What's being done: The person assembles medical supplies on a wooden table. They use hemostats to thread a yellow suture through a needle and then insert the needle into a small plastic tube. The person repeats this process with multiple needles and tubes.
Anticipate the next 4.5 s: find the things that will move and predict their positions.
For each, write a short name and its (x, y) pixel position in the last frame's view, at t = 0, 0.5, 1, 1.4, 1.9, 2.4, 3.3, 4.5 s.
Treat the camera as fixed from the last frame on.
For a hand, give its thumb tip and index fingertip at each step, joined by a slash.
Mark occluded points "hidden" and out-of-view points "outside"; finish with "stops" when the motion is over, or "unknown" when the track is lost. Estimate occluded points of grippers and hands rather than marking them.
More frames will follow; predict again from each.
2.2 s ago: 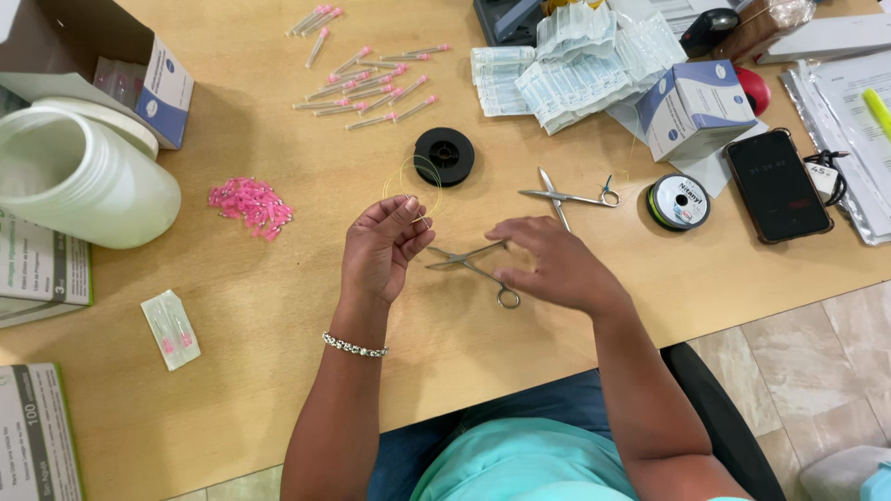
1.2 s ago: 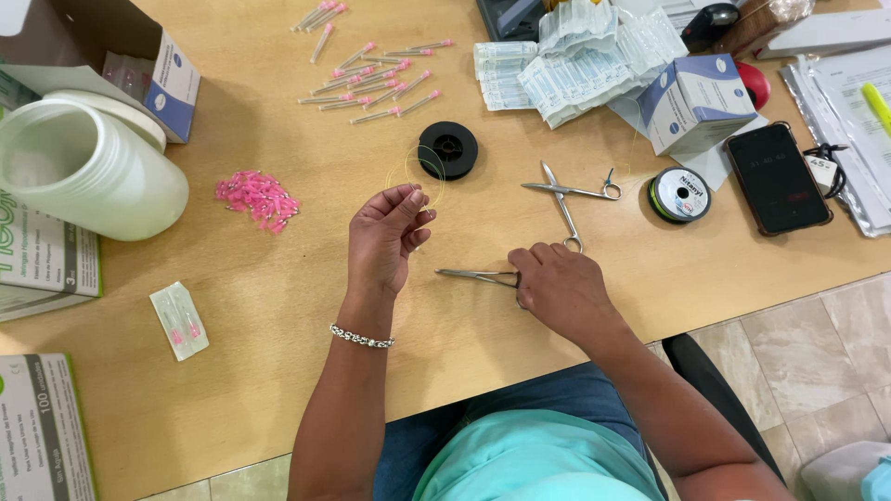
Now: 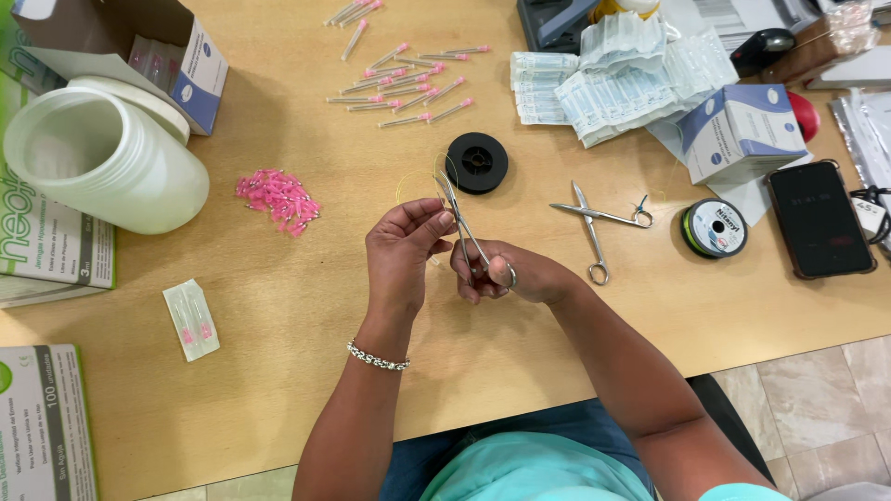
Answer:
steel hemostat clamp: (466, 234) (471, 230) (474, 229) (487, 233) (483, 235) (483, 236) (480, 235) (475, 238)
yellow suture thread with needle: (430, 189) (434, 191) (431, 198) (427, 204) (427, 205) (428, 205) (433, 206) (481, 203)
left hand: (450, 215)/(440, 204) (458, 221)/(450, 211) (457, 225)/(450, 209) (459, 226)/(454, 216) stops
right hand: (496, 262)/(466, 276) (512, 250)/(474, 276) (518, 235)/(486, 278) (537, 205)/(516, 270) (534, 220)/(504, 281) (533, 218)/(505, 282) (488, 263)/(508, 288) (527, 235)/(490, 292)

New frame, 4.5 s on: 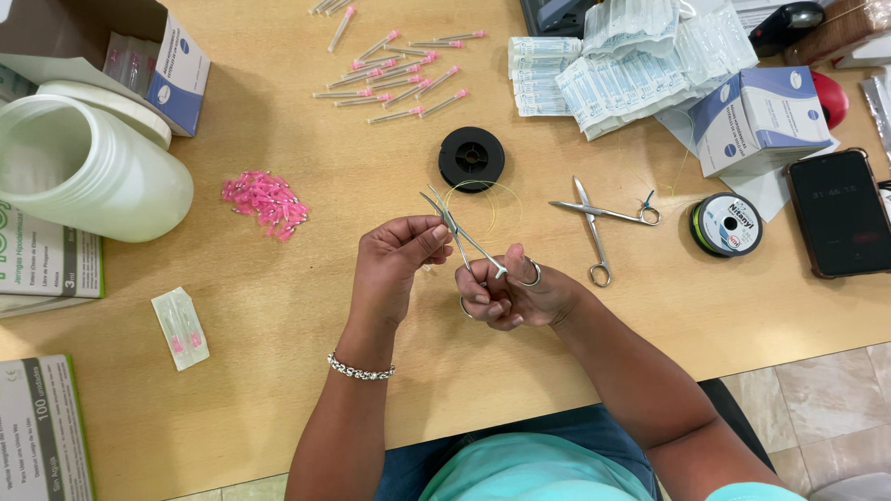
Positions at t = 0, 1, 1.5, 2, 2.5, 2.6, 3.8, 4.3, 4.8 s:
steel hemostat clamp: (466, 245) (466, 244) (475, 246) (475, 255) stops
left hand: (446, 228)/(445, 223) (445, 231)/(445, 227) (444, 232)/(446, 224) (420, 222)/(423, 213) (425, 230)/(427, 220) (425, 230)/(427, 221) (426, 237)/(431, 225) stops
right hand: (520, 243)/(483, 300) (507, 246)/(499, 298) (517, 241)/(487, 302) (477, 302)/(489, 303) (479, 311)/(494, 306) stops

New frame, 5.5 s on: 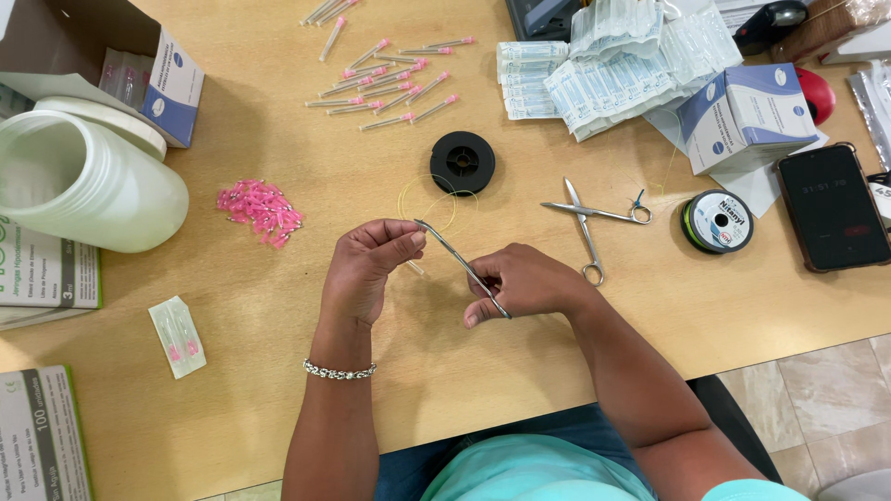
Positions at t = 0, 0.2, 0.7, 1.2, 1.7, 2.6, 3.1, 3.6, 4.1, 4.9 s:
steel hemostat clamp: (464, 264) (461, 261) (462, 264) (467, 267) (531, 276) (533, 264) stops
yellow suture thread with needle: (433, 206) (432, 206) (428, 209) (429, 210) (444, 224) (448, 232) (426, 242) (421, 231) (429, 224) (420, 236)
left hand: (423, 236)/(418, 228) (428, 239)/(421, 231) (431, 246)/(426, 237) (430, 249)/(427, 236) (413, 230)/(413, 216) (450, 253)/(450, 242) (412, 224)/(417, 219) (422, 239)/(423, 204) (429, 236)/(431, 198) (424, 250)/(426, 217)
right hand: (462, 326)/(490, 300) (462, 323)/(490, 301) (462, 318)/(490, 305) (465, 326)/(491, 305) (556, 330)/(559, 267) (455, 219)/(454, 219) (447, 242)/(447, 249) (448, 248)/(448, 252) (466, 244)/(463, 248) (467, 239)/(456, 242)

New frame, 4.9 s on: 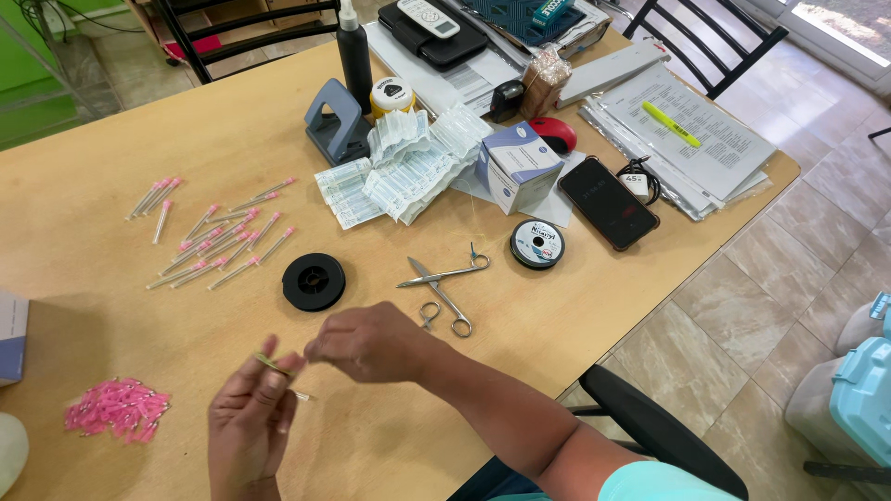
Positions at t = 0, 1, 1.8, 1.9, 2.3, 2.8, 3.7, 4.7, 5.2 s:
yellow suture thread with needle: (277, 366) (296, 347) (295, 357) (302, 360) (322, 364) (312, 360) (312, 357) (305, 375) (297, 368)
left hand: (288, 376)/(282, 345) (304, 360)/(301, 339) (305, 366)/(301, 344) (315, 368)/(312, 349) (323, 379)/(306, 351) (317, 367)/(311, 348) (312, 365)/(307, 358) (301, 362)/(301, 356) (297, 364)/(297, 360)
right hand: (321, 350)/(310, 357) (313, 340)/(315, 343) (311, 356)/(295, 324) (312, 367)/(292, 328) (318, 381)/(297, 360) (308, 355)/(306, 351) (315, 389)/(300, 353) (309, 387)/(315, 374) (309, 368)/(285, 357)

